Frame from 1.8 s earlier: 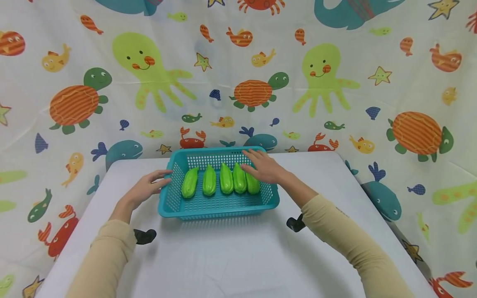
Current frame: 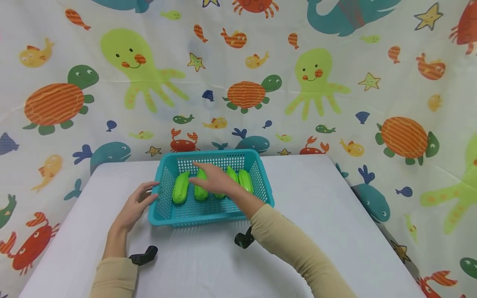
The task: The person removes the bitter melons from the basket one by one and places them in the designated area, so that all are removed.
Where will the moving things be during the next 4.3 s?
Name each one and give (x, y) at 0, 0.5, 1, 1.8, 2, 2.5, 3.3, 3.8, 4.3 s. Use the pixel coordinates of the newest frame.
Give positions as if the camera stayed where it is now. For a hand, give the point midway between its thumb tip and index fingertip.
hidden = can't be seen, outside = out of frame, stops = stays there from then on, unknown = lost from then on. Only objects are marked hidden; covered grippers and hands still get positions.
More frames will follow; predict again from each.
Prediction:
right hand: (185, 171) (178, 174) (173, 174) (171, 173) (172, 172) (169, 178) (168, 181) (164, 181) (164, 184)

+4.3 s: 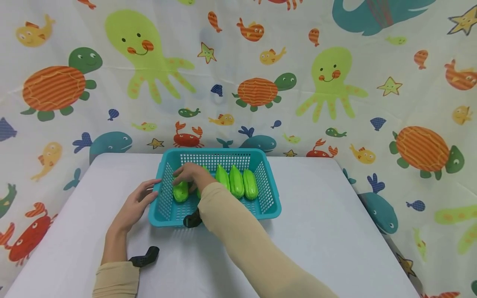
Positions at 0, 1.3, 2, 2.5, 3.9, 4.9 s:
green bitter melon: (180, 188) (181, 187) (191, 177) (208, 169) (286, 172) (284, 174)
right hand: (167, 181) (168, 180) (178, 172) (196, 163) (281, 166) (281, 166)

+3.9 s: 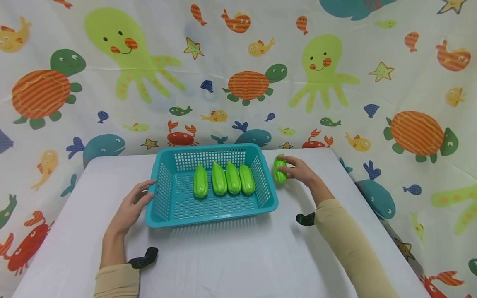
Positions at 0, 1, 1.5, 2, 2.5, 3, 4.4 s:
right hand: (274, 164) (275, 164) (276, 164) (275, 164) (277, 163) (284, 157) (225, 142)

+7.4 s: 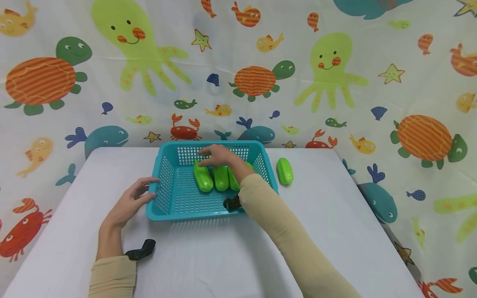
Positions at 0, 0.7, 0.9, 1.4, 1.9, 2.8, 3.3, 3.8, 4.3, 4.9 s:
green bitter melon: (203, 176) (202, 176) (203, 176) (202, 176) (201, 176) (197, 178) (195, 171) (192, 157) (205, 141) (231, 134)
right hand: (193, 160) (193, 170) (193, 173) (191, 175) (190, 176) (187, 178) (185, 171) (183, 156) (196, 139) (223, 132)

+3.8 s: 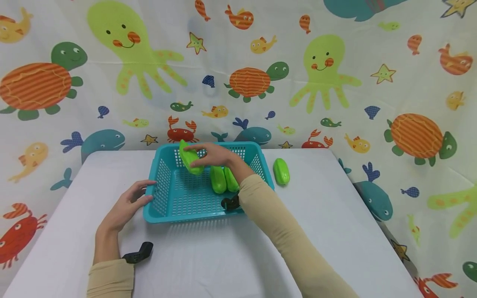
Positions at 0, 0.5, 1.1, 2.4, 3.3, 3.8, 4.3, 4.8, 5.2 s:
green bitter melon: (190, 158) (202, 142) (228, 135) (255, 135) (290, 152) (296, 164) (295, 168) stops
right hand: (181, 158) (193, 141) (220, 133) (251, 132) (287, 150) (292, 161) (291, 166) stops

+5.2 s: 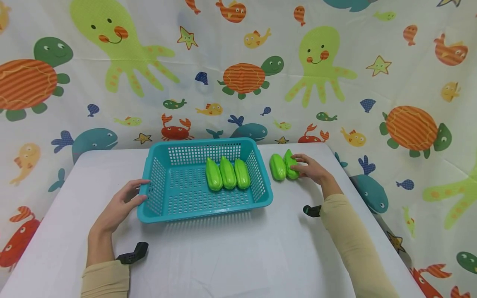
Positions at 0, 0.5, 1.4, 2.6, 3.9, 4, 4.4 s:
right hand: (288, 162) (292, 155) (284, 121) (235, 126) (204, 153) (204, 156) (205, 161)

